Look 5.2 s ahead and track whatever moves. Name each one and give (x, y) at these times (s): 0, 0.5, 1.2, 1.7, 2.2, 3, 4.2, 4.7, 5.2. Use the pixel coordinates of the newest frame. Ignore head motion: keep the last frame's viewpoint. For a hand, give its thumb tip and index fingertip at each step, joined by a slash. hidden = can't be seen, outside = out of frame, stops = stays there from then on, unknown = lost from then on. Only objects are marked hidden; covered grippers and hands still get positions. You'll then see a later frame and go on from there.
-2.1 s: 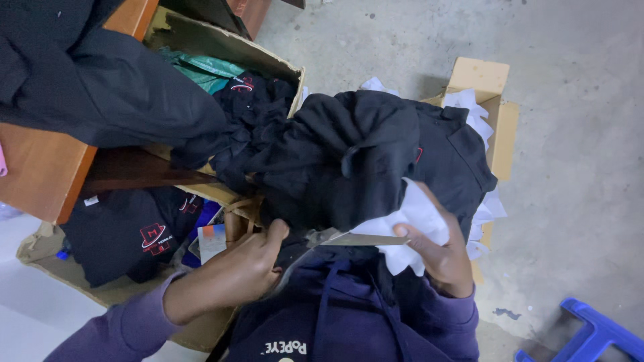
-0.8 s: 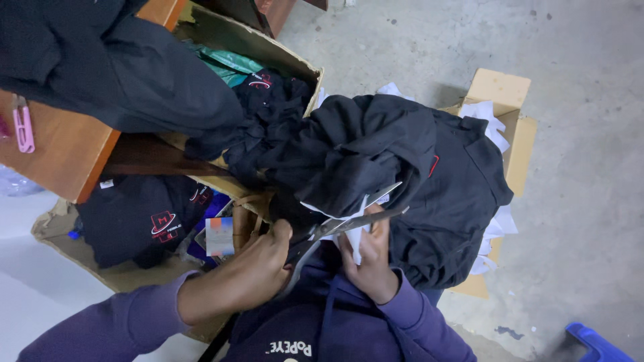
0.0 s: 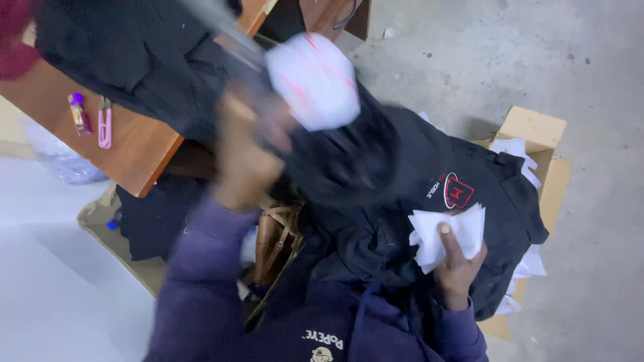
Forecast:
large black-handled scissors: (247, 55) (313, 119) (381, 183) (371, 150) (356, 153) (392, 187) (355, 114) (405, 202) (403, 159)
black embroidered polo shirt: (337, 141) (285, 112) (209, 69) stops
black embroidered polo shirt: (443, 196) (443, 196) (443, 196) (437, 218) (429, 216) (441, 210) (423, 207) (388, 187) (414, 194)
white embroidery backing piece: (446, 233) (555, 260) (573, 232) (567, 230) (567, 230) hidden hidden hidden hidden
white embroidery backing piece: hidden hidden hidden hidden hidden (425, 205) (408, 204) (463, 179) (449, 218)
right hand: (444, 239)/(444, 230) (552, 252)/(556, 242) (561, 237)/(547, 224) (553, 243)/(552, 249) (557, 250)/(547, 262) (377, 281)/(380, 267) (425, 245)/(422, 243) (505, 192)/(506, 196) (443, 253)/(442, 272)

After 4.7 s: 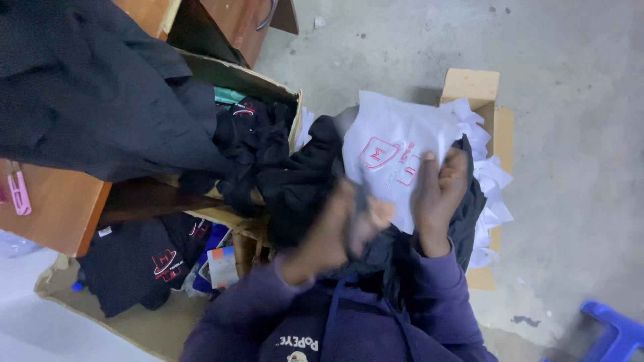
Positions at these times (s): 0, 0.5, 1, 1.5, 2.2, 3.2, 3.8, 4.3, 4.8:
large black-handled scissors: (356, 191) (341, 151) (331, 148) (341, 158) (354, 272) (368, 236) (367, 234) (372, 217) (349, 219)
black embroidered polo shirt: (337, 181) (363, 181) (381, 197) (366, 189) (365, 172) (359, 172) (351, 172) stops
white embroidery backing piece: (401, 156) (398, 196) (384, 191) (407, 185) (437, 142) (426, 158) (413, 164) (409, 172) (415, 183)
left hand: (366, 218)/(359, 197) (362, 190)/(354, 177) (354, 204)/(343, 179) (366, 197)/(355, 186) (339, 318)/(337, 304) (361, 278)/(349, 261) (364, 284)/(352, 266) (371, 266)/(354, 247) (323, 251)/(320, 227)
right hand: (438, 160)/(440, 163) (401, 231)/(405, 249) (384, 237)/(383, 224) (421, 194)/(406, 193) (451, 154)/(433, 146) (431, 183)/(414, 187) (416, 195)/(411, 180) (400, 209)/(387, 212) (426, 205)/(416, 183)

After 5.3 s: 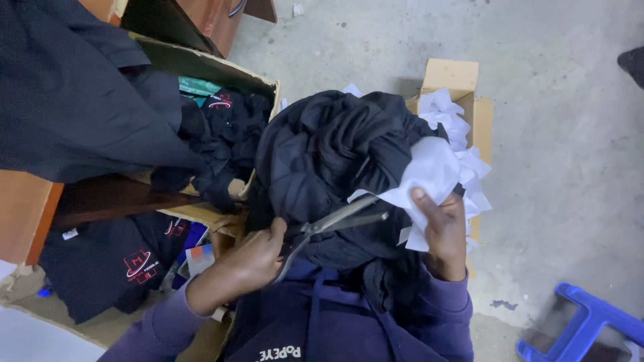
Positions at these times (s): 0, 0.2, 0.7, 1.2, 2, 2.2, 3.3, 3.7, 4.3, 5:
large black-handled scissors: (314, 227) (323, 225) (328, 228) (330, 225) (316, 232) (307, 239) (337, 240) (331, 242) (311, 245) (327, 250)
white embroidery backing piece: (423, 186) (411, 188) (397, 199) (383, 211) (391, 225) (432, 217) (397, 233) (407, 236) (415, 222) (397, 244)
left hand: (284, 263)/(282, 242) (294, 266)/(290, 247) (302, 271)/(295, 248) (304, 268)/(298, 252) (271, 252)/(275, 242) (277, 273)/(274, 255) (304, 273)/(299, 257) (277, 262)/(289, 250) (295, 278)/(280, 265) (306, 287)/(291, 273)
right hand: (416, 194)/(409, 190) (395, 209)/(394, 214) (371, 227)/(366, 224) (349, 238)/(353, 223) (388, 221)/(390, 215) (424, 230)/(419, 217) (391, 241)/(384, 224) (411, 241)/(406, 214) (414, 216)/(414, 202) (392, 245)/(400, 209)

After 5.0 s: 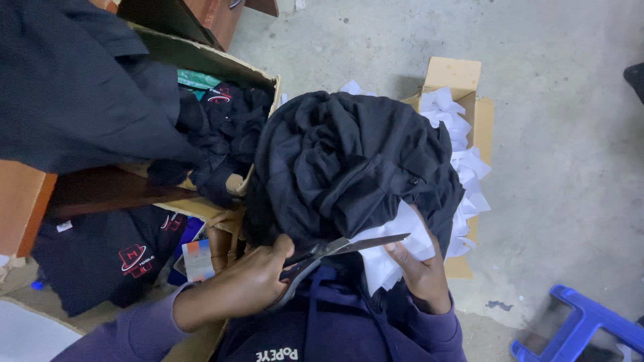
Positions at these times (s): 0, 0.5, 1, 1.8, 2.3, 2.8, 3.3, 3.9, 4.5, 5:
large black-handled scissors: (324, 249) (327, 243) (322, 245) (339, 155) (135, 173) (141, 220) (261, 173) (320, 190) (364, 176) (303, 176)
black embroidered polo shirt: (347, 169) (348, 167) (347, 169) (343, 160) (238, 159) (201, 190) stops
black embroidered polo shirt: hidden hidden hidden hidden (368, 174) (368, 174) (368, 174) (376, 163) (366, 187) (374, 191)
white embroidery backing piece: (394, 244) (384, 250) (360, 252) (336, 226) (354, 233) (417, 224) (475, 198) hidden hidden hidden
left hand: (303, 286)/(287, 271) (297, 280)/(293, 255) (292, 283)/(286, 261) (346, 202)/(320, 165) (157, 219)/(140, 204) (138, 259)/(120, 258) (268, 223)/(259, 204) (324, 241)/(313, 219) (346, 203)/(336, 184) (328, 227)/(323, 198)
right hand: (390, 246)/(398, 209) (382, 253)/(394, 214) (354, 254)/(367, 228) (330, 237)/(328, 227) (351, 232)/(348, 217) (419, 217)/(417, 210) (486, 197)/(493, 194) (435, 193)/(446, 180) (345, 240)/(347, 241) (374, 176)/(359, 171)

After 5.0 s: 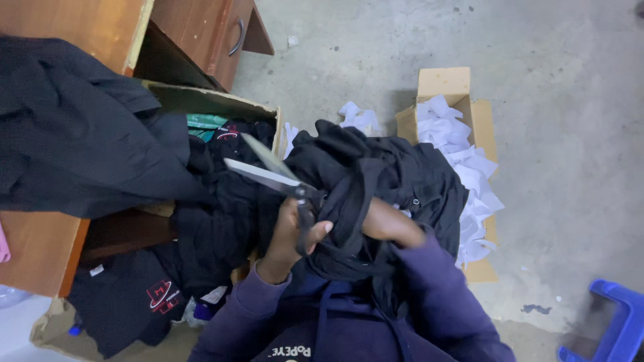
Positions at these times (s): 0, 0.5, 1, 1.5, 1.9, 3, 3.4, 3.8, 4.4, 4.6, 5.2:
large black-handled scissors: (302, 191) (230, 147) (340, 180) (299, 146) (259, 112) (295, 147) (313, 143) (317, 152) (322, 280) (328, 276) (337, 278)
black embroidered polo shirt: (367, 196) (346, 189) (314, 187) (338, 176) (343, 178) (359, 167) (359, 169) (367, 174) (326, 160) (323, 161) (319, 153)
white embroidery backing piece: hidden (318, 188) (366, 152) (392, 191) (379, 194) (365, 183) (357, 186) (365, 191) (374, 151) (374, 152) (383, 146)
left hand: (330, 236)/(323, 210) (276, 179)/(263, 167) (359, 222)/(342, 204) (315, 182)/(306, 174) (279, 139)/(264, 136) (321, 172)/(302, 160) (333, 168)/(314, 153) (338, 165)/(317, 145) (314, 331)/(306, 315) (324, 325)/(317, 309) (333, 324)/(324, 306)
right hand: (361, 181)/(348, 178) (332, 200)/(332, 184) (404, 168)/(410, 165) (416, 214)/(450, 207) (425, 215)/(435, 209) (387, 190)/(383, 203) (358, 212)/(366, 214) (363, 215)/(367, 227) (393, 160)/(379, 150) (394, 158)/(379, 158) (400, 150)/(394, 168)

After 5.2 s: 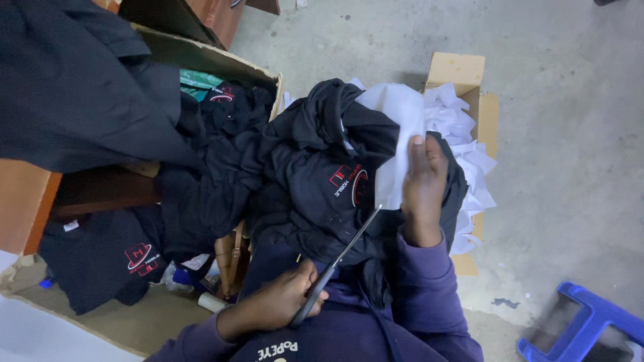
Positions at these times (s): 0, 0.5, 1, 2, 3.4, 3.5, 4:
large black-handled scissors: (332, 266) (340, 230) (343, 219) (314, 211) (322, 224) stops
black embroidered polo shirt: (332, 136) (322, 141) (315, 144) (324, 159) stops
white embroidery backing piece: (401, 136) (378, 146) (371, 154) (377, 179) (402, 191) (399, 192) (378, 203)
left hand: (324, 312)/(316, 293) (334, 285)/(323, 267) (341, 263)/(326, 245) (283, 237)/(274, 222) (293, 256)/(292, 233) (296, 255)/(292, 233) (303, 261)/(295, 241)
right hand: (419, 142)/(410, 161) (387, 172)/(376, 181) (376, 184)/(363, 197) (427, 181)/(376, 172) (380, 226)/(377, 223) (377, 226)/(374, 222) (350, 228)/(353, 213)

